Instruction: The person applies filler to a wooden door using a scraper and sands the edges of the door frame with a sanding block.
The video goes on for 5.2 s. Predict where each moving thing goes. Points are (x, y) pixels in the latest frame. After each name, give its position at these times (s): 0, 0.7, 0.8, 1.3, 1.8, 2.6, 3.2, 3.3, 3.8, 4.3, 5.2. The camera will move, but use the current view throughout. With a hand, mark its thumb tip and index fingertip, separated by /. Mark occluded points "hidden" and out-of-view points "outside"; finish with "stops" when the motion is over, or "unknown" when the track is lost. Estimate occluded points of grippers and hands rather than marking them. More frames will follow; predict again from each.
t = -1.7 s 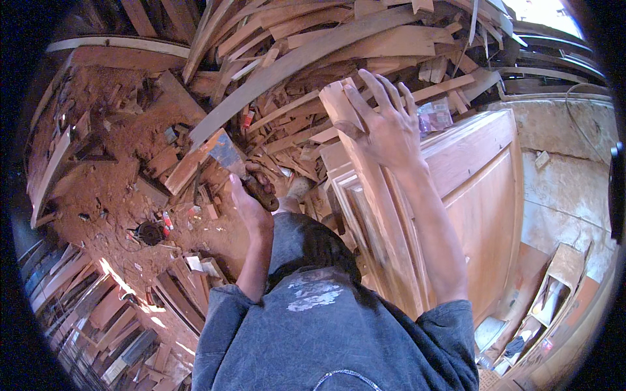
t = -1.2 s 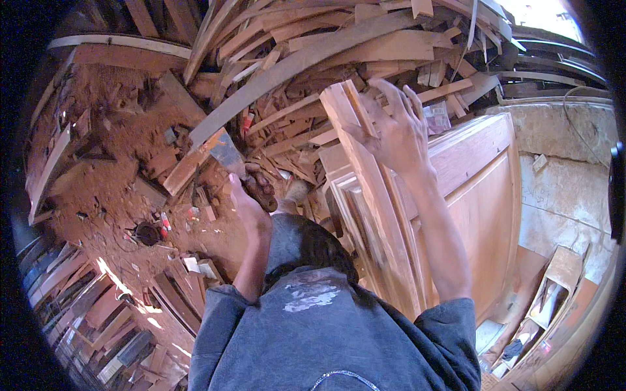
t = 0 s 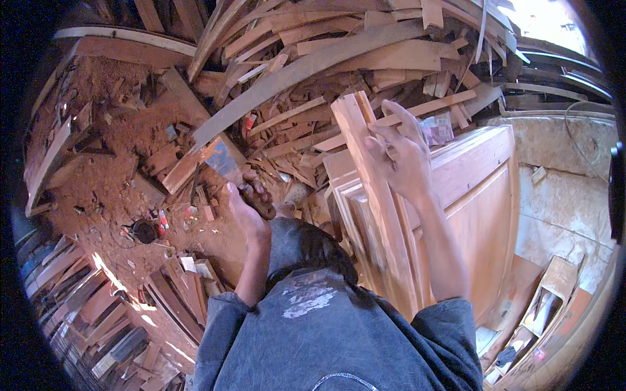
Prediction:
metal scraper with wooden handle: (238, 181) (286, 175) (296, 177) (285, 173) (269, 183) (274, 182) (273, 186) (271, 186) (271, 189) (268, 189) (308, 191)
left hand: (227, 182)/(251, 175) (277, 184)/(299, 179) (288, 187)/(304, 182) (283, 181)/(288, 178) (261, 187)/(281, 184) (266, 189)/(277, 185) (265, 192)/(285, 189) (264, 193)/(286, 189) (264, 195)/(286, 192) (261, 195)/(283, 191) (299, 201)/(311, 198)
right hand: (364, 148)/(375, 121) (335, 199)/(320, 139) (354, 190)/(317, 146) (421, 150)/(366, 138) (365, 134)/(374, 104) (349, 136)/(366, 99) (352, 139)/(367, 99) (355, 143)/(369, 103) (343, 147)/(366, 95) (387, 151)/(394, 137) (378, 220)/(330, 180)

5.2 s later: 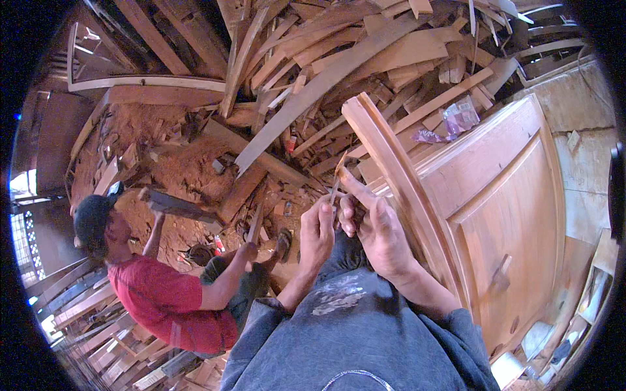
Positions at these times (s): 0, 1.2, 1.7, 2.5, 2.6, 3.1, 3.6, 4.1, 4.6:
metal scraper with wooden handle: (334, 194) (314, 200) (304, 201) (296, 207) (291, 206) (295, 209) (290, 212) (292, 208) (299, 208)
left hand: (324, 203)/(338, 200) (307, 209)/(318, 206) (296, 209)/(308, 203) (287, 214)/(301, 210) (284, 215)/(299, 209) (287, 218)/(301, 213) (281, 220)/(299, 217) (283, 216)/(301, 211) (289, 217)/(306, 212)
right hand: (380, 202)/(341, 177) (385, 131)/(386, 109) (362, 140)/(373, 107) (368, 141)/(375, 105) (366, 135)/(376, 98) (365, 131)/(372, 95) (368, 136)/(378, 108) (374, 138)/(382, 114) (360, 127)/(366, 95)

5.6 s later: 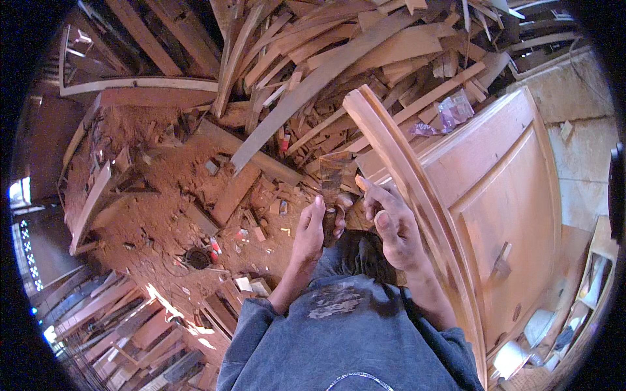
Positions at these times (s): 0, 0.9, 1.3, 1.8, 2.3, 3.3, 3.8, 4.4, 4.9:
metal scraper with wooden handle: (331, 194) (319, 241) (372, 265) (426, 268) (473, 214) (422, 372) (449, 371) (483, 338) (491, 389)
left hand: (316, 195)/(343, 202) (312, 236)/(332, 244) (373, 256)/(377, 266) (431, 261)/(426, 268) (478, 211)/(468, 221) (429, 381)/(420, 379) (452, 377)/(462, 368) (441, 316)/(454, 298) (472, 343)/(472, 335)
right hand: (378, 219)/(362, 183) (383, 295)/(395, 286) (434, 302)/(450, 318) (428, 300)/(447, 311) (422, 307)/(436, 313) (409, 376)/(407, 371) (445, 374)/(449, 363) (478, 348)/(482, 336) outside

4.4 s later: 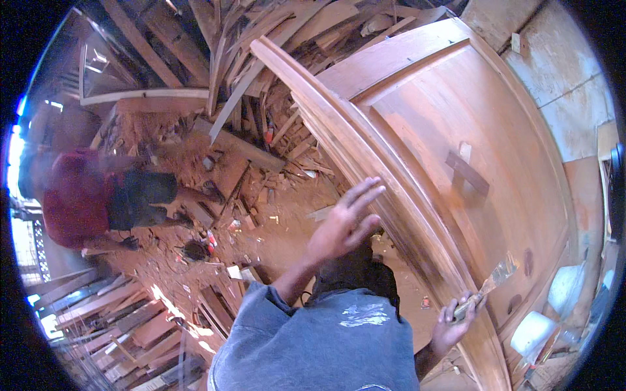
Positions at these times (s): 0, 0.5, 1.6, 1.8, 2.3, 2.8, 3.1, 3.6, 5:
metal scraper with wooden handle: (483, 290) (515, 382) (537, 342) (540, 337) (537, 339) (538, 362) (532, 368) (534, 367) (516, 386)
left hand: (380, 223)/(385, 188) (463, 295)/(462, 283) (463, 319)/(474, 306) (463, 318)/(473, 302) (463, 321)/(474, 306) (465, 328)/(481, 313) (463, 329)/(480, 313) (466, 335)/(478, 319) (468, 362)/(492, 345)
right hand: (478, 306)/(482, 289) (506, 386)/(510, 386) (536, 344)/(535, 344) (535, 343)/(535, 344) (533, 344)/(535, 342) (537, 372)/(535, 371) (525, 376)/(531, 374) (527, 375)/(533, 372) outside/(517, 385)

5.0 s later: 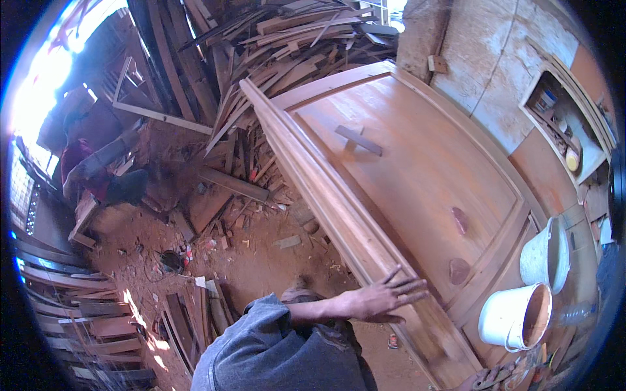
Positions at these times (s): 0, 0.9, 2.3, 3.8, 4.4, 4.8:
metal scraper with wooden handle: (511, 369) (288, 207) (271, 119) (251, 115) stops
long grooved wooden frame piece: (352, 223) (352, 223) (352, 223) (322, 230) stops
left hand: (400, 320)/(425, 290) (208, 258)/(210, 243) (256, 78)/(266, 86) (276, 93)/(276, 103) stops
right hand: (495, 390)/(513, 370) (304, 204)/(286, 199) (273, 114)/(286, 116) (247, 115)/(260, 114) (245, 112)/(258, 110) (249, 116)/(262, 115)

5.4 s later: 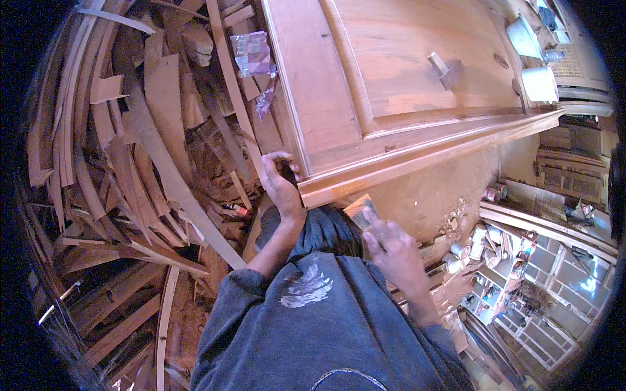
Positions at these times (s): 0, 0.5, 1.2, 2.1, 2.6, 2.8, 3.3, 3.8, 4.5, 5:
metal scraper with wooden handle: (374, 227) (404, 188) (424, 180) (373, 215) (368, 220) (359, 201) (379, 205) (397, 204) (357, 214) (445, 193)
long grooved wooden frame piece: (450, 151) (448, 149) (444, 148) (442, 155) (437, 153) (434, 154) (434, 154) (431, 157) stops
right hand: (362, 238)/(362, 207) (402, 201)/(388, 183) (409, 191)/(405, 179) (368, 220)/(373, 193) (365, 234)/(351, 204) (361, 216)/(336, 194) (388, 217)/(364, 198) (398, 215)/(388, 188) (359, 229)/(340, 203) (444, 200)/(435, 176)

